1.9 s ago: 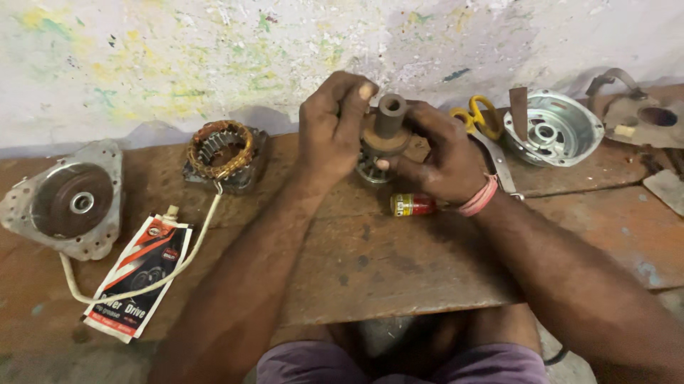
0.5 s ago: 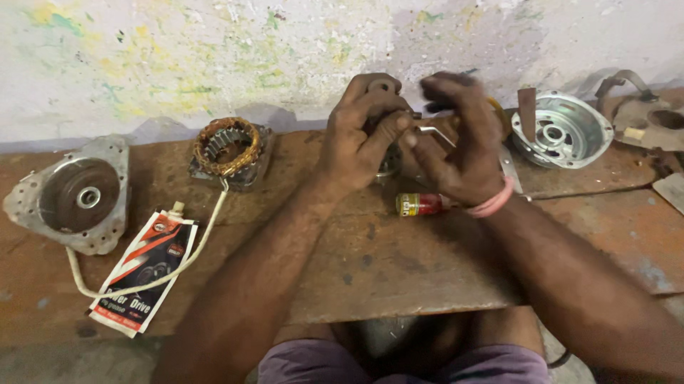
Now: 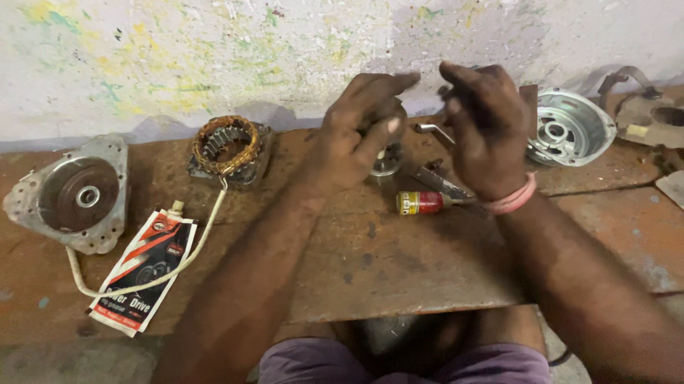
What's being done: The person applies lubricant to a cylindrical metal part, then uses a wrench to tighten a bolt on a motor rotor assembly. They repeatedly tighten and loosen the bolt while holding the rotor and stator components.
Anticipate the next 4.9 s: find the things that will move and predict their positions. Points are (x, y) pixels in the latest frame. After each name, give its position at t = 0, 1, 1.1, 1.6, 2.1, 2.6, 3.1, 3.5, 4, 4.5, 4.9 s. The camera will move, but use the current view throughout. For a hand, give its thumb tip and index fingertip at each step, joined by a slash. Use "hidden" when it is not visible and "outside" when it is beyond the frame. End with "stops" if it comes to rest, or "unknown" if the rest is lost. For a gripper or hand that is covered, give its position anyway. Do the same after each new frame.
small dark bolt: (446, 94) (408, 114) (409, 113) stops
left hand: (400, 117)/(410, 83) (379, 102)/(400, 76) (380, 102)/(400, 77) (391, 105)/(407, 77) stops
right hand: (446, 94)/(442, 69) (410, 122)/(415, 114) (410, 120)/(415, 115) (419, 107)/(427, 130) (418, 111)/(426, 133) (420, 112)/(426, 132) (418, 120)/(431, 127) (422, 109)/(425, 128) (415, 118)/(430, 126) (419, 120)/(430, 124) (418, 124)/(430, 124)

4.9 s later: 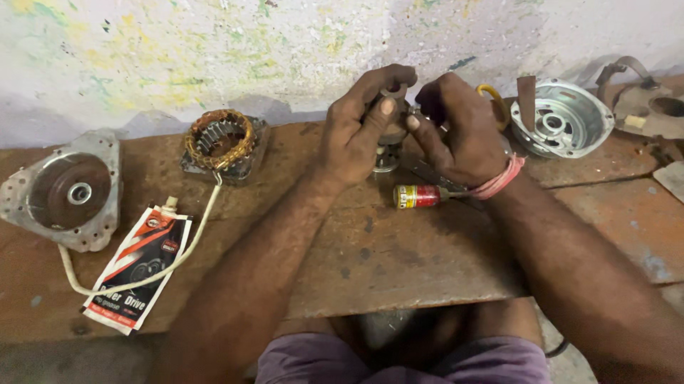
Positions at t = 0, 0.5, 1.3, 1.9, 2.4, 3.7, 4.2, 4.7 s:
rusty cylindrical metal coupling: (392, 113) (392, 113) (392, 111) (394, 113) (390, 113) (353, 92) (360, 91) (370, 96)
silver motor rotor with shaft: (386, 159) (387, 160) (386, 156) (388, 158) (384, 158) (389, 141) (387, 142) (377, 150)
offset ring wrench: hidden hidden hidden hidden hidden (479, 163) (479, 163) (499, 129)
small dark bolt: (413, 109) (410, 107) (409, 103) hidden hidden hidden hidden (391, 98)
left hand: (391, 100)/(405, 72) (392, 97)/(406, 73) (387, 95)/(402, 74) (394, 100)/(409, 76) (388, 99)/(406, 72) (338, 71)/(345, 64) (355, 80)/(354, 49) (381, 96)/(375, 59)
right hand: (417, 117)/(429, 117) (408, 113)/(421, 111) (409, 112)/(421, 107) (408, 109)/(422, 107) (407, 107)/(422, 108) (372, 169)/(384, 117) (363, 170)/(386, 113) (404, 162)/(416, 129)

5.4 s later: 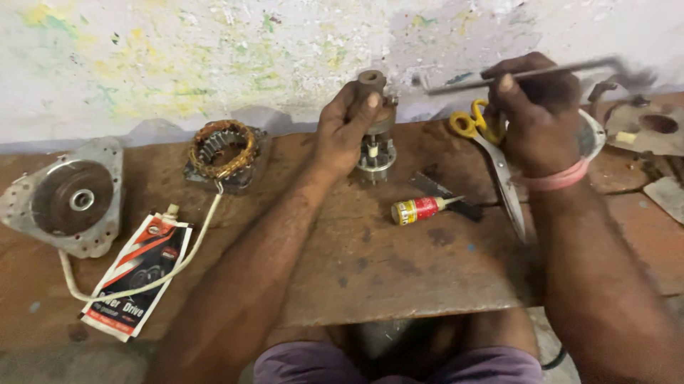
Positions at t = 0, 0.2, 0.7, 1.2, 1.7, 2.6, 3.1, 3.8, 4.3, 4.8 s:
rusty cylindrical metal coupling: (375, 102) (375, 102) (363, 100) (365, 101) (404, 113) (367, 102) (361, 100) (357, 99) (383, 112) (371, 104)
silver motor rotor with shaft: (375, 155) (376, 154) (370, 159) (370, 163) (385, 169) (369, 160) (366, 160) (365, 159) (371, 166) (369, 160)
offset ring wrench: (529, 76) (523, 99) (460, 153) (420, 178) (495, 65) (488, 109) (422, 172) (419, 174) (474, 154) (509, 56)
small dark bolt: (393, 100) (393, 101) (382, 98) (383, 104) (426, 130) (389, 105) (381, 96) (377, 97) hidden hidden
left hand: (376, 98)/(382, 92) (373, 98)/(380, 88) (377, 99)/(374, 92) (381, 108)/(379, 98) (418, 139)/(422, 111) (385, 115)/(385, 98) (378, 105)/(375, 94) (373, 103)/(371, 91) (399, 129)/(403, 103) (388, 117)/(386, 90)
right hand: (503, 81)/(497, 83) (485, 101)/(478, 108) (441, 130)/(435, 131) (405, 177)/(405, 158) (466, 70)/(461, 90) (455, 105)/(452, 110) (405, 160)/(405, 147) (403, 172)/(412, 162) (439, 118)/(430, 122) (473, 75)/(474, 92)

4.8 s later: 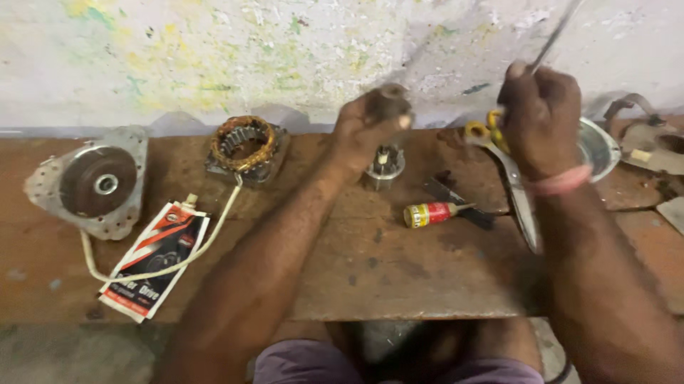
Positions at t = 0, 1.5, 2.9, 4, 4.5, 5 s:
rusty cylindrical metal coupling: (390, 109) (376, 108) (359, 114) (377, 122) (361, 117) (372, 122)
silver motor rotor with shaft: (385, 163) (413, 160) (414, 168) (411, 163) (407, 162) (412, 170)
left hand: (407, 122)/(405, 96) (369, 85)/(386, 97) (341, 94)/(372, 99) (372, 102)/(389, 99) (338, 92)/(368, 101) (355, 99)/(382, 103)
right hand: (493, 85)/(492, 102) (393, 189)/(403, 152) (396, 194)/(403, 163) (396, 187)/(403, 142) (389, 187)/(395, 144) (399, 182)/(396, 148)

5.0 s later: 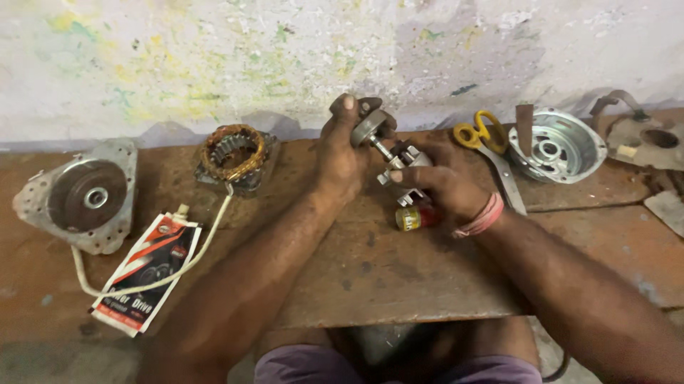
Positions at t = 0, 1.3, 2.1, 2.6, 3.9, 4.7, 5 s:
rusty cylindrical metal coupling: (364, 123) (362, 119) (330, 112) (334, 114) (345, 108) (362, 108) (396, 124)
silver motor rotor with shaft: (405, 170) (419, 146) (437, 144) (418, 155) (420, 154) (387, 160) (399, 171)
left hand: (347, 100)/(374, 103) (342, 87)/(351, 99) (301, 87)/(341, 93) (295, 91)/(342, 99) (334, 83)/(340, 81) (383, 104)/(375, 98) (418, 135)/(411, 109)
right hand: (392, 181)/(389, 148) (406, 157)/(413, 136) (414, 166)/(441, 117) (400, 174)/(419, 138) (401, 174)/(418, 138) (426, 159)/(426, 135) (462, 174)/(462, 168)

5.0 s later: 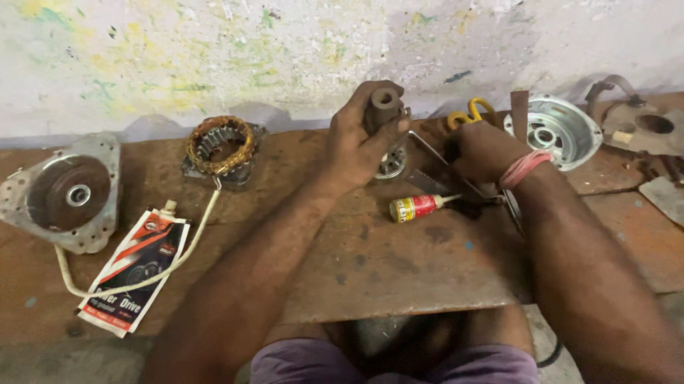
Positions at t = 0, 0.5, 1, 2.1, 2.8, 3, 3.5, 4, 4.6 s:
rusty cylindrical metal coupling: (385, 113) (376, 108) (369, 107) (378, 108) (408, 116) (402, 113) (364, 103) (336, 101) (332, 99)
silver motor rotor with shaft: (389, 162) (381, 159) (379, 160) (380, 162) (390, 170) (386, 167) (374, 159) (375, 156) (379, 146)
offset ring wrench: (451, 166) (517, 82) (482, 155) (447, 184) (473, 49) (469, 44) (463, 122) (458, 175) hidden
small dark bolt: (406, 111) (397, 107) (389, 103) (397, 112) (430, 125) (424, 123) hidden hidden hidden
left hand: (408, 124)/(400, 98) (397, 120)/(395, 105) (389, 113)/(385, 103) (400, 122)/(396, 109) (423, 144)/(425, 122) (419, 141)/(422, 113) (389, 115)/(383, 100) (334, 84)/(341, 86) (321, 80)/(333, 80)
right hand: (454, 164)/(454, 158) (502, 89)/(493, 90) (457, 142)/(453, 147) (425, 190)/(430, 167) outside/(472, 48) outside/(464, 54) (451, 117)/(462, 119) (407, 151)/(406, 119) (368, 178)/(366, 137)

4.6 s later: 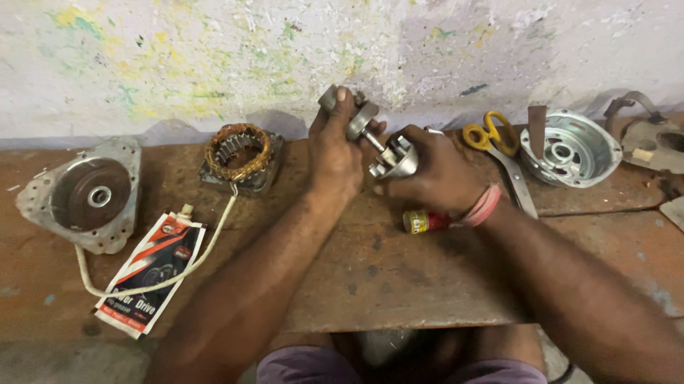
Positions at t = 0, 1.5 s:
rusty cylindrical metal coupling: (349, 112) (380, 123)
silver motor rotor with shaft: (394, 159) (387, 171)
left hand: (340, 94)/(351, 94) (397, 133)/(396, 119)
right hand: (383, 190)/(381, 149) (472, 168)/(481, 158)

